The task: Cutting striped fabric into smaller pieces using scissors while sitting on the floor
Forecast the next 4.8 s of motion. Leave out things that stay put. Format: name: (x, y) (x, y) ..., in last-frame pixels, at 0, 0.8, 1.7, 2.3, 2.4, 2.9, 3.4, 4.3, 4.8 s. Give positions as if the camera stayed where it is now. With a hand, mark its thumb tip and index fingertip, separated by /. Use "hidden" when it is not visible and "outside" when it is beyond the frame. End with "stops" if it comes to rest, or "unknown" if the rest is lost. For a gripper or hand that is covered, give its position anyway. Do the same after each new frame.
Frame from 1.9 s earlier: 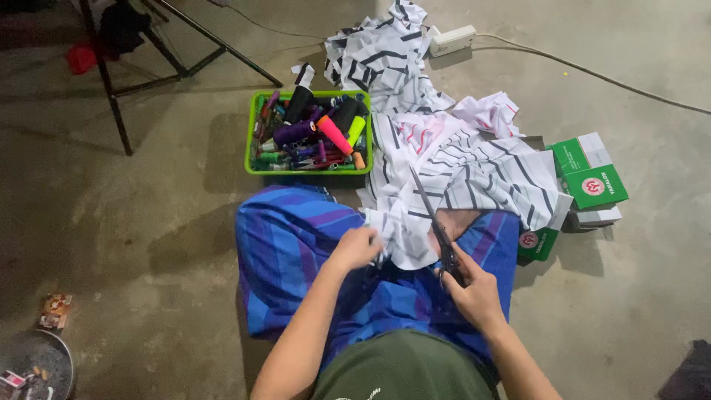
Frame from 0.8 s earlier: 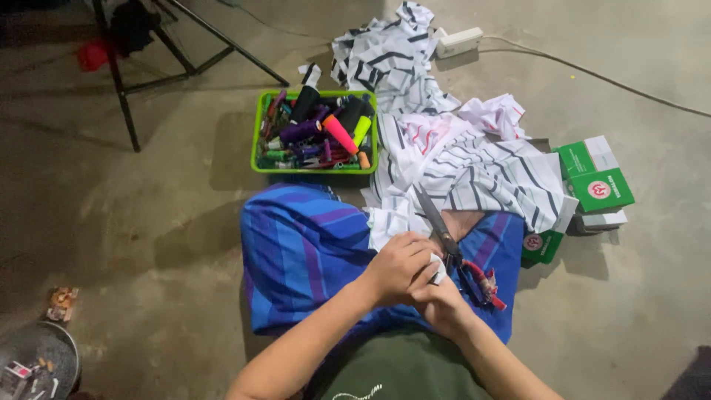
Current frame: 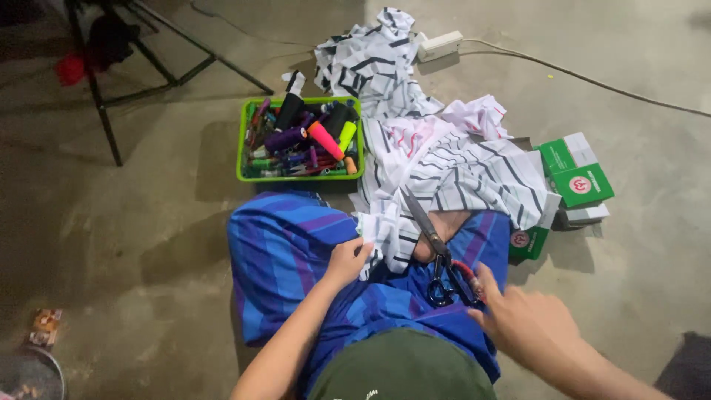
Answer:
narrow white fabric strip with black stripe: (371, 256) (386, 282) (412, 235) (425, 194) (414, 188) (395, 256) (390, 229) (406, 275) (400, 260)
left hand: (370, 245)/(361, 257) (289, 207)/(295, 212) (406, 280)/(413, 276) (429, 183)/(442, 174) (410, 143)/(425, 132) (395, 244)/(396, 241) (372, 228)/(368, 211) (401, 262)/(400, 259) (396, 233)/(394, 231)
right hand: (462, 305)/(461, 255) (403, 303)/(394, 306) (428, 205)/(424, 214) (405, 244)/(398, 229) (395, 247)/(390, 246) (417, 232)/(386, 243) (394, 236)/(389, 229) (394, 290)/(392, 258) (414, 251)/(396, 254)

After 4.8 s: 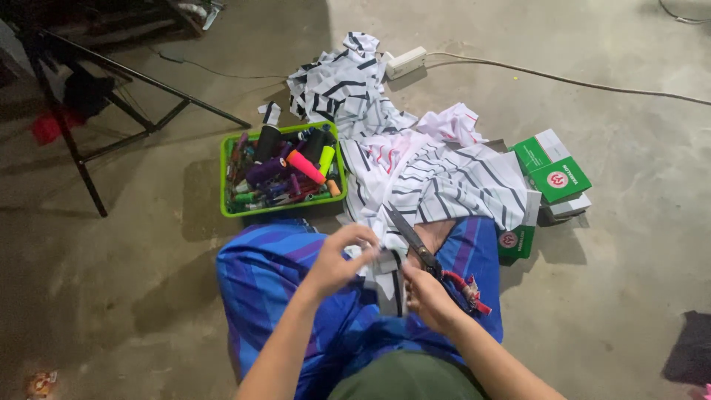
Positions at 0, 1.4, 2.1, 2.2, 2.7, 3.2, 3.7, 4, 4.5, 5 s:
large black scissors with red-wrapped handle: (431, 264) (431, 264) (431, 264) (431, 264) (431, 264) (424, 257) (425, 259) (436, 254) (443, 288) (494, 314)
narrow white fabric strip with black stripe: (388, 278) (397, 292) (393, 289) (389, 307) (381, 178) hidden hidden hidden hidden hidden
large white fabric piece with black stripes: (449, 189) (449, 189) (449, 189) (449, 189) (449, 189) (449, 189) (440, 193) (430, 194) (422, 201) (401, 236)
left hand: (378, 253)/(377, 250) (390, 295)/(398, 287) (384, 284)/(388, 272) (371, 278)/(371, 262) (359, 269)/(360, 263) (365, 262)/(360, 255) (370, 264)/(366, 250) (323, 216)/(327, 213) (348, 238)/(358, 233) (402, 301)/(405, 296)
right hand: (402, 266)/(385, 271) (396, 282)/(395, 279) (392, 294)/(385, 283) (393, 303)/(386, 297) (384, 195)/(390, 169) (430, 287)/(422, 266) (419, 278)/(433, 256) (437, 274)/(436, 257) (448, 301)/(453, 290) (395, 280)/(392, 254)

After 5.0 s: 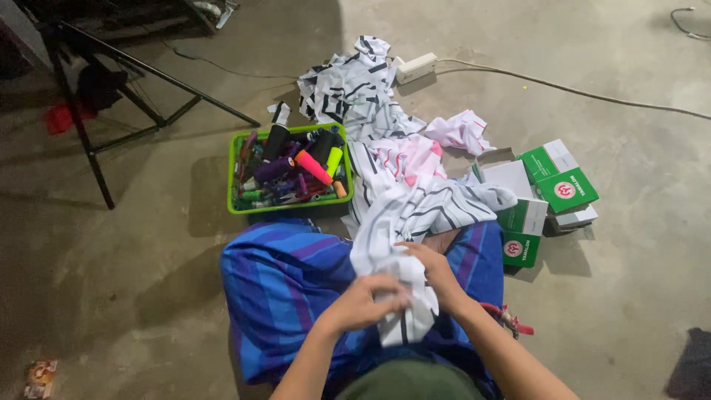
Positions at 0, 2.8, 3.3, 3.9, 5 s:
large white fabric piece with black stripes: (411, 236) (397, 227) (411, 240) (402, 240) (399, 257)
left hand: (406, 303)/(409, 298) outside (404, 307)/(388, 278) (346, 260)/(356, 247) (323, 250)/(350, 231)
right hand: (399, 283)/(397, 256) (391, 261)/(373, 240) (441, 289)/(426, 254) (478, 361)/(461, 339) (455, 272)/(443, 264)

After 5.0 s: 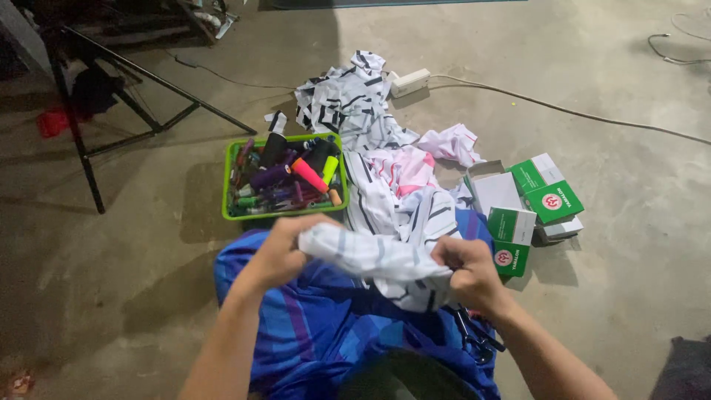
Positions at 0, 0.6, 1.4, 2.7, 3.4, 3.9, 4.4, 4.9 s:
large white fabric piece with black stripes: (394, 258) (402, 286) (403, 282) (401, 208) (411, 203) (400, 220) (404, 253) (398, 251)
left hand: (320, 252)/(346, 233) (307, 265)/(311, 236) (316, 236)/(327, 229) (343, 181)/(338, 183) (359, 256)/(363, 249) (372, 283)/(374, 276) (339, 353)/(346, 326) (331, 345)/(336, 314)
right hand: (448, 276)/(435, 268) (461, 301)/(479, 294) (460, 292)/(467, 290) (438, 204)/(446, 184) (484, 227)/(475, 208) (435, 262)/(439, 255) (472, 319)/(479, 329) (478, 335)/(471, 330)

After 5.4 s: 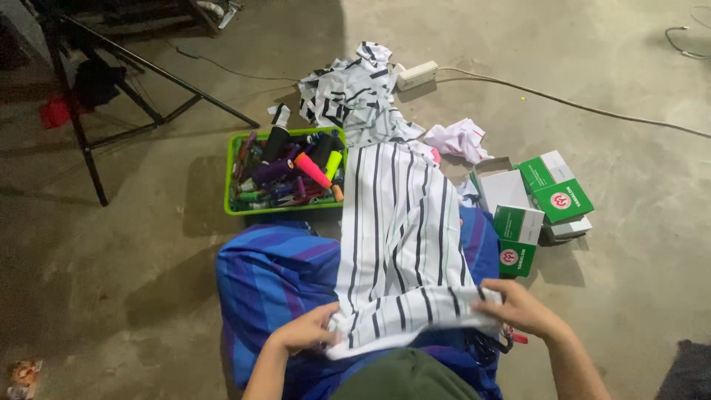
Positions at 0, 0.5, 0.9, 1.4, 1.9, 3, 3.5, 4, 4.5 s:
large black scissors with red-wrapped handle: (494, 342) (494, 342) (494, 342) (494, 342) (494, 342) (459, 308) (475, 316) (439, 267) (404, 275)
large white fabric piece with black stripes: (402, 250) (426, 167) (421, 81) (416, 173) (427, 131) (427, 180) stops
left hand: (345, 341)/(357, 316) (339, 125)/(344, 111) (327, 116)/(267, 40) (338, 232)/(351, 221) (359, 188)/(351, 152) (367, 254)/(381, 242) (370, 249)/(379, 237) (371, 259)/(382, 251) (373, 256)/(379, 246)
right hand: (472, 307)/(482, 311) (509, 142)/(523, 145) (588, 91)/(576, 123) (495, 217)/(486, 221) (569, 125)/(560, 114) (475, 348)/(473, 298) (493, 355)/(487, 325) (437, 320)/(435, 287) (413, 321)/(402, 306)

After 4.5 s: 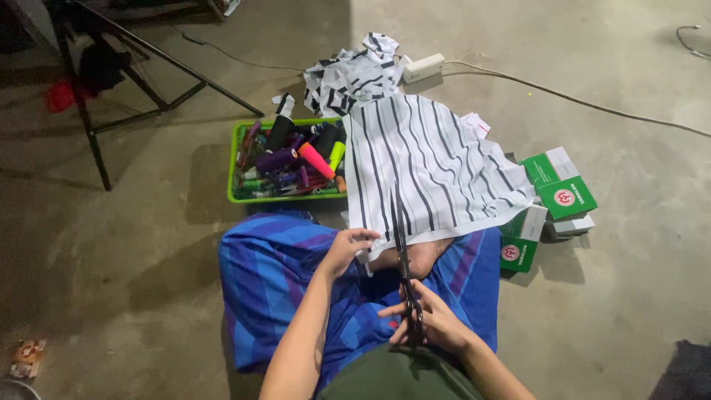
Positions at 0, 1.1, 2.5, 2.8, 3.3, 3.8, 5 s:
left hand: (373, 246)/(379, 236) (374, 185)/(373, 159) (389, 213)/(389, 171) (389, 212)/(388, 167) (382, 195)/(386, 171) (389, 210)/(388, 168) (388, 210)/(385, 166)
right hand: (411, 309)/(400, 296) (435, 320)/(398, 287) (420, 320)/(410, 284) stops

